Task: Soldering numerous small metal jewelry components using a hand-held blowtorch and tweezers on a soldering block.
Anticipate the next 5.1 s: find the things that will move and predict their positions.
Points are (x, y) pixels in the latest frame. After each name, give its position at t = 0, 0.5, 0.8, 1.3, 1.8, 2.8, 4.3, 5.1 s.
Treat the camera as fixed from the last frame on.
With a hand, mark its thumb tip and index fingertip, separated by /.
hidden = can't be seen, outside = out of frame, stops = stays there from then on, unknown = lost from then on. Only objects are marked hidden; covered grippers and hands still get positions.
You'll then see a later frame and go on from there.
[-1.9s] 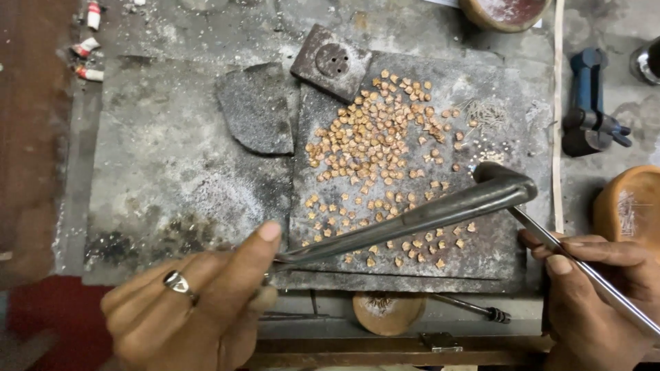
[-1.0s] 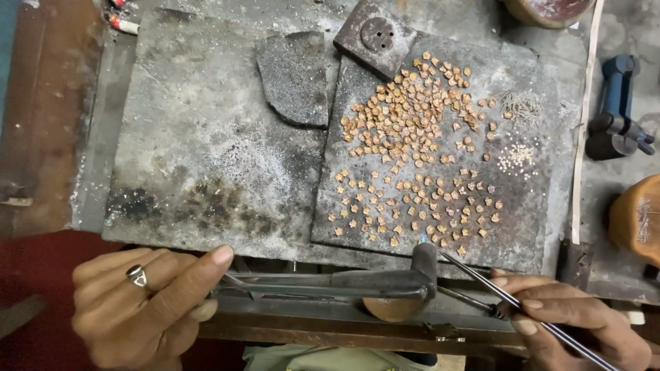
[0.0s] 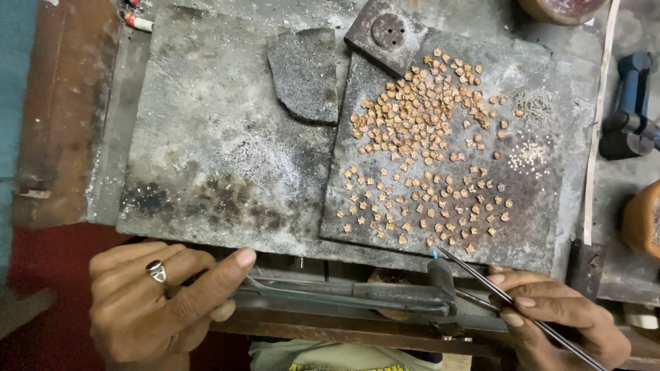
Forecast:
metal hand-held blowtorch: (338, 295) (341, 293) (342, 291) (344, 290) (342, 291) (315, 273) (365, 226) (479, 203)
long steel tweezers: (526, 311) (525, 311) (525, 310) (524, 310) (525, 311) (525, 319) outside (652, 279)
left hand: (232, 290)/(245, 256) (233, 295)/(252, 256) (235, 289)/(252, 255) (239, 287)/(254, 254) (237, 287)/(251, 256) (193, 298)/(202, 244) (248, 261)/(259, 195) (375, 235)/(386, 187)
right hand: (506, 316)/(517, 303) (503, 315)/(515, 304) (503, 315)/(515, 303) (504, 315)/(515, 303) (505, 316)/(516, 305) (498, 315)/(509, 300) (623, 183)/(653, 186) (601, 254)/(620, 248)

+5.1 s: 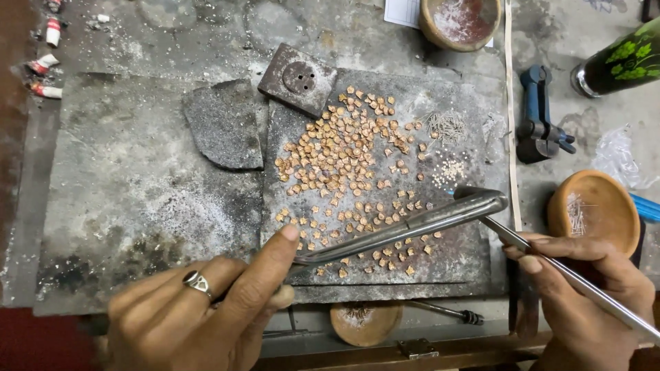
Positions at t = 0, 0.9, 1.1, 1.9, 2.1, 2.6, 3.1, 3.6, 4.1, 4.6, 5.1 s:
metal hand-held blowtorch: (382, 237) (393, 229) (393, 228) (396, 228) (397, 229) (396, 228) (314, 256) (270, 315) (273, 312) (273, 307) (278, 306)
long steel tweezers: (569, 274) (559, 267) (558, 266) (558, 265) (559, 265) (559, 265) (518, 309) (475, 317) (467, 312) stops
left hand: (286, 284)/(294, 233) (299, 272)/(319, 227) (294, 270)/(320, 227) (298, 270)/(321, 230) (293, 269)/(320, 227) (298, 271)/(321, 228) (177, 309)/(180, 256) (138, 349)/(159, 299) (154, 343)/(173, 296) (160, 338)/(179, 289) (167, 333)/(184, 290)
right hand: (525, 256)/(540, 247) (520, 244)/(538, 246) (518, 244)/(537, 244) (519, 244)/(537, 243) (519, 244)/(538, 243) (520, 243)/(537, 242) (520, 329)/(523, 304) (467, 322)/(472, 310) (455, 316)/(460, 305) stops

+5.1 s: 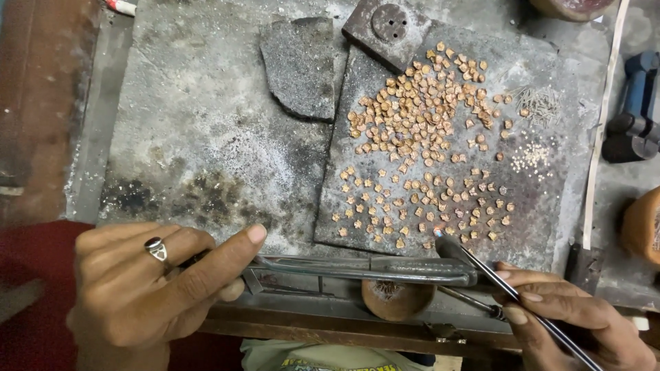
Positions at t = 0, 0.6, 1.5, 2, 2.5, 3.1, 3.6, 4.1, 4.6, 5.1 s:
metal hand-held blowtorch: (353, 268) (352, 266) (297, 241) (259, 230) (301, 223) (315, 218) (307, 217) (312, 225) (319, 225) (334, 226)
long steel tweezers: (528, 307) (528, 306) (577, 320) outside outside outside outside outside outside outside
left hand: (241, 275)/(260, 235) (240, 274)/(258, 234) (191, 286)/(176, 213) (137, 214)/(125, 199) (223, 294)/(212, 215) (231, 268)/(219, 202) (235, 299)/(222, 206) (240, 292)/(221, 212) (233, 250)/(227, 207) (224, 232)/(232, 205)
right hand: (514, 306)/(524, 297) (510, 303)/(521, 303) (556, 313)/(577, 302) outside outside (638, 184)/outside (642, 208)/outside (630, 242)/(650, 227) (620, 243)/(636, 227) (614, 247)/(630, 235)

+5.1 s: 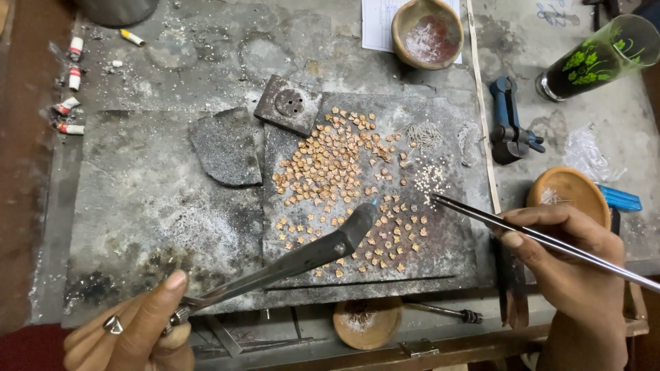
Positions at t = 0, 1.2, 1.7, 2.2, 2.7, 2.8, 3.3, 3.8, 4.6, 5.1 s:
metal hand-held blowtorch: (273, 271) (312, 212) (293, 224) (301, 237) (320, 243) (320, 243) (316, 233) (277, 211) (284, 214) (288, 205)
long steel tweezers: (544, 240) (566, 272) (548, 244) (541, 248) (544, 257) (542, 257) (543, 273) (558, 267) (492, 51) (499, 93)
left hand: (174, 299)/(173, 274) (208, 285)/(195, 230) (187, 291)/(174, 241) (196, 284)/(190, 245) (225, 295)/(218, 246) (229, 295)/(220, 246) (211, 295)/(197, 245) (170, 289)/(157, 244) (170, 292)/(157, 248) (182, 287)/(164, 238)
right hand: (507, 234)/(515, 222) (511, 255)/(522, 247) (500, 235)/(511, 224) (497, 237)/(509, 224) (498, 247)/(508, 237) (496, 247)/(508, 239) (519, 271)/(532, 258) (543, 268)/(553, 253) (449, 62)/(473, 67) (469, 91)/(489, 91)

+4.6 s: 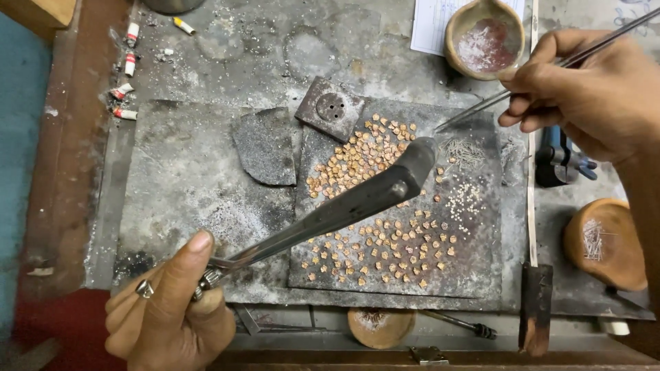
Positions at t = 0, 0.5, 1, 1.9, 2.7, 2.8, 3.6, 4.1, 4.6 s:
metal hand-held blowtorch: (315, 224) (320, 217) (322, 227) (400, 282) (417, 277) (418, 278) (422, 279) (422, 279) (405, 277)
long steel tweezers: (552, 70) (553, 117) (549, 89) (588, 300) (583, 295) (583, 294) (578, 291) (578, 292) (580, 299)
left hand: (207, 288)/(198, 244) (219, 287)/(205, 237) (223, 293)/(212, 242) (312, 298)/(320, 267) (335, 304)/(345, 265) (337, 305)/(346, 266) (343, 303)/(349, 269) (344, 307)/(350, 271) (322, 303)/(327, 268)
right hand: (501, 76)/(528, 85) (519, 111)/(542, 114) (506, 85)/(533, 97) (568, 281)/(578, 289) (557, 272)/(566, 283) (558, 272)/(566, 282) (558, 270)/(565, 282) (557, 271)/(566, 283) (565, 285)/(574, 291)

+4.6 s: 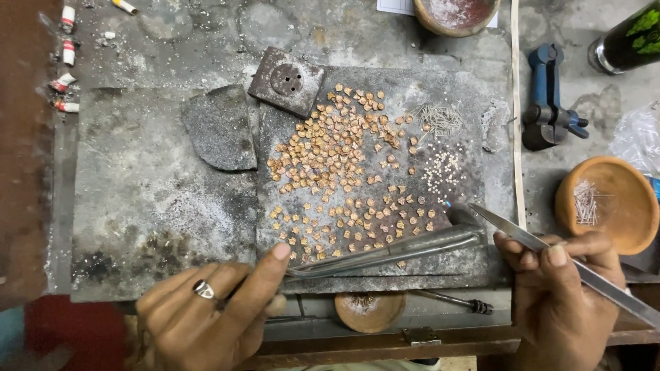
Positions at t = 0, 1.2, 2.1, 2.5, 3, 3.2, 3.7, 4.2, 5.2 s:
metal hand-held blowtorch: (371, 257) (368, 264) (372, 267) (372, 266) (372, 265) (372, 264) (374, 265) (371, 267) (313, 232)
long steel tweezers: (572, 267) (507, 303) (507, 306) (506, 305) (506, 305) (506, 303) (507, 304) (507, 303) (557, 254)
left hand: (281, 291)/(284, 253) (277, 294)/(281, 256) (280, 297)/(283, 259) (281, 297)/(285, 261) (282, 297)/(286, 258) (282, 296)/(286, 259) (285, 294)/(287, 259) (280, 285)/(276, 257) (202, 285)/(191, 245)
right hand: (556, 253)/(566, 258) (499, 295)/(526, 300) (496, 295)/(520, 300) (495, 292)/(520, 299) (497, 294)/(521, 299) (494, 293)/(521, 298) (495, 292)/(521, 299) (494, 293)/(521, 299) (537, 246)/(555, 242)

